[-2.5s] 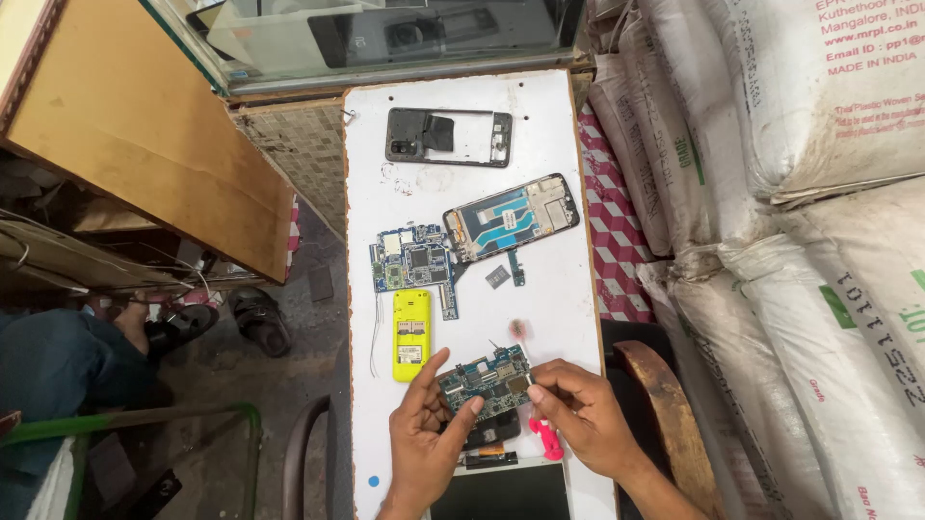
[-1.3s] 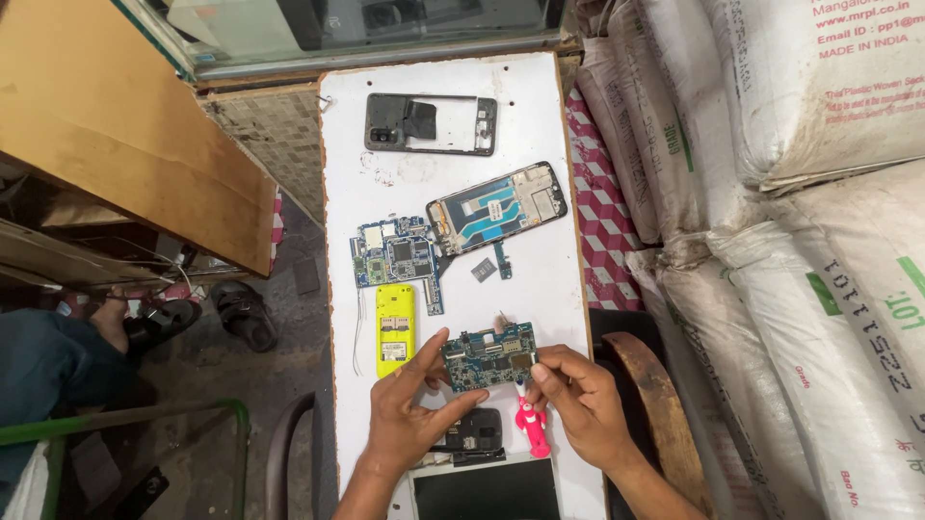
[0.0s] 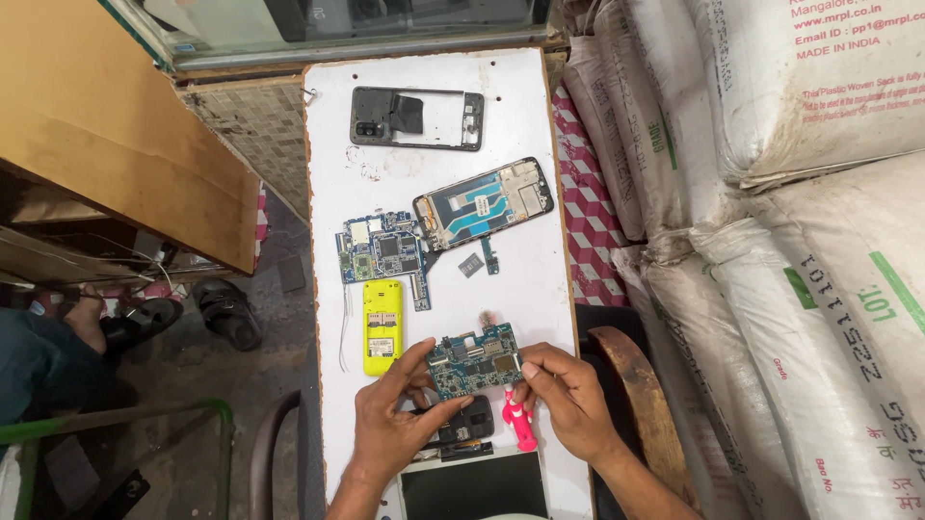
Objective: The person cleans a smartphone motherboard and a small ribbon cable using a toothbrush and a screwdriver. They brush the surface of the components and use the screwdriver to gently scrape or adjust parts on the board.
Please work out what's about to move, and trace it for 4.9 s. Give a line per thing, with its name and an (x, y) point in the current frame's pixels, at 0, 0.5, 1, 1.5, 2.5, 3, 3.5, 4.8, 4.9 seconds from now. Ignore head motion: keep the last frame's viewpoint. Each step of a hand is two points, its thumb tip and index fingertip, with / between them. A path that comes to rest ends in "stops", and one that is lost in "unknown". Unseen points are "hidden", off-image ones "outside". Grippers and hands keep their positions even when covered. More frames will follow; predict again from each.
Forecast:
green-blue rectangular motherboard: (474, 361) (474, 364) (474, 366) (476, 372) (479, 369) (479, 369) (476, 371) (471, 380) (471, 381)
small orange screwdriver: hidden hidden (537, 353) (534, 347) (521, 349) (513, 356) (511, 357) stops
left hand: (464, 404)/(429, 339) (464, 404)/(434, 338) (468, 409)/(433, 357) (473, 413)/(438, 378) (467, 415)/(432, 346) (445, 386)/(441, 361) (442, 382)/(440, 369) (431, 385)/(438, 371) (431, 386)/(440, 371)
right hand: (530, 368)/(510, 368) (524, 378)/(517, 384) (518, 375)/(523, 358) (521, 371)/(520, 358) (526, 374)/(516, 373) (524, 374)/(514, 383) (519, 376)/(509, 384) (516, 393)/(508, 392) (515, 391)/(507, 391)

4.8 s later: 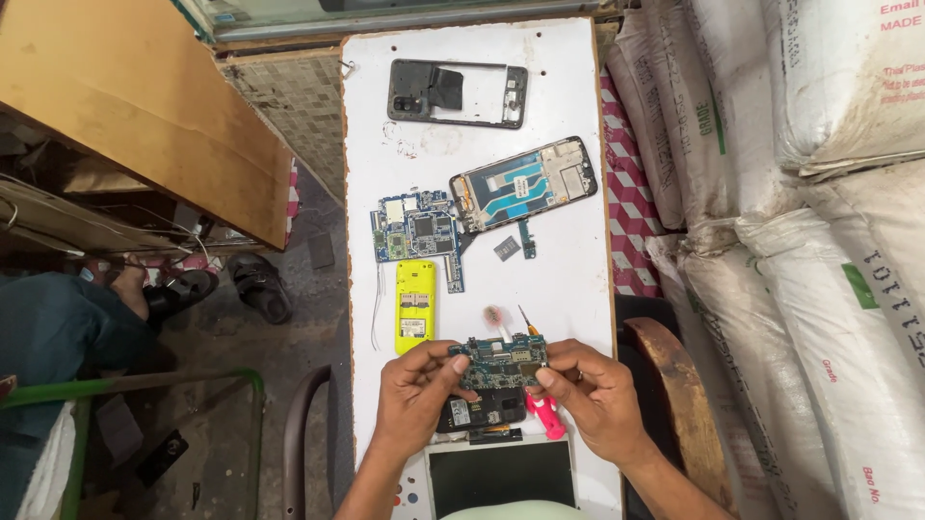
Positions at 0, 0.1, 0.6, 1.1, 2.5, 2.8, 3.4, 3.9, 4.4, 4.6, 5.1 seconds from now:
right hand: (546, 376)/(538, 375) (545, 374)/(537, 373) (546, 371)/(529, 365) (550, 367)/(534, 360) (553, 362)/(530, 362) stops

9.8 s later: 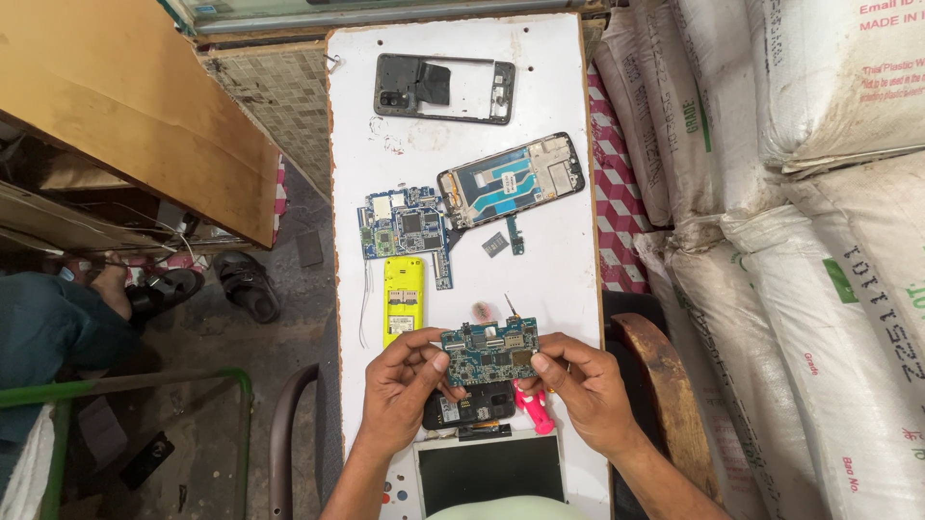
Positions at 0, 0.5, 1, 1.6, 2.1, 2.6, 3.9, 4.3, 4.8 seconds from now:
small orange screwdriver: (529, 344) (530, 345) (529, 342) (526, 337) (528, 335) (518, 335) (509, 338) (512, 341) (518, 341)
right hand: (539, 361)/(522, 367) (539, 361)/(522, 366) (537, 359)/(522, 366) (537, 364)/(523, 362) (545, 359)/(525, 361) (532, 357)/(517, 355) (516, 361)/(508, 356) stops

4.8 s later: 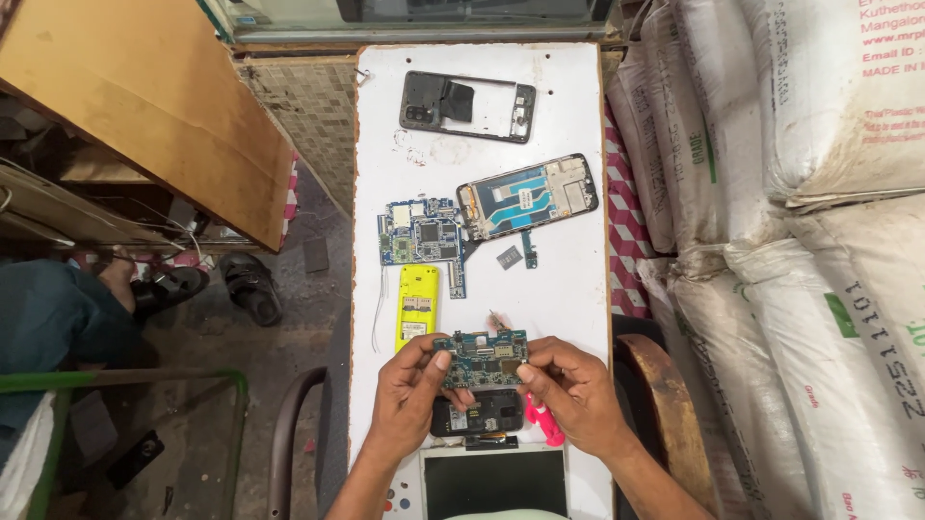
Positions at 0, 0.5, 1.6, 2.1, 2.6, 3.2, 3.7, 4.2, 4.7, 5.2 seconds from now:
left hand: (442, 357)/(457, 346) (437, 353)/(458, 330) (478, 365)/(471, 356) (457, 367)/(452, 324) (438, 357)/(452, 330) (439, 358)/(451, 332) stops
right hand: (524, 372)/(519, 374) (525, 367)/(520, 375) (510, 392)/(514, 390) (519, 375)/(527, 383) (534, 361)/(528, 368) (542, 351)/(525, 360) (542, 351)/(524, 360) (544, 352)/(521, 355) (532, 370)/(530, 370) (521, 386)/(525, 374)

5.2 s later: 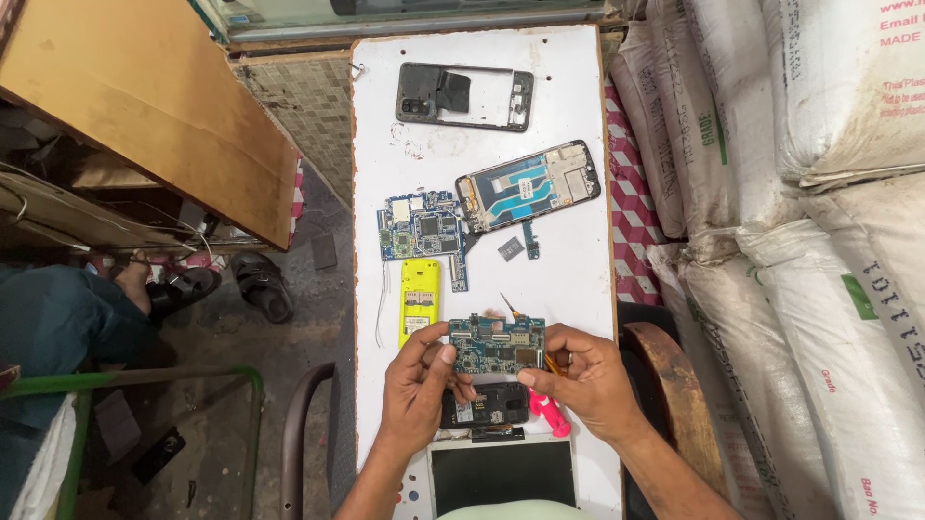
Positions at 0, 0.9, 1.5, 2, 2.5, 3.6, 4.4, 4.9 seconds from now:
green-blue rectangular motherboard: (497, 345) (502, 348) (516, 361) (496, 355) (490, 342) stops
small orange screwdriver: (532, 337) (537, 331) (519, 332) (515, 329) (520, 337) stops
left hand: (446, 354)/(453, 329) (456, 360)/(458, 332) (470, 367)/(477, 349) (453, 354)/(457, 346) (446, 348)/(454, 341) stops
right hand: (528, 379)/(533, 366) (534, 362)/(534, 357) (523, 359)/(520, 352) (521, 369)/(513, 353) (539, 354)/(522, 360) (530, 361)/(518, 361) stops

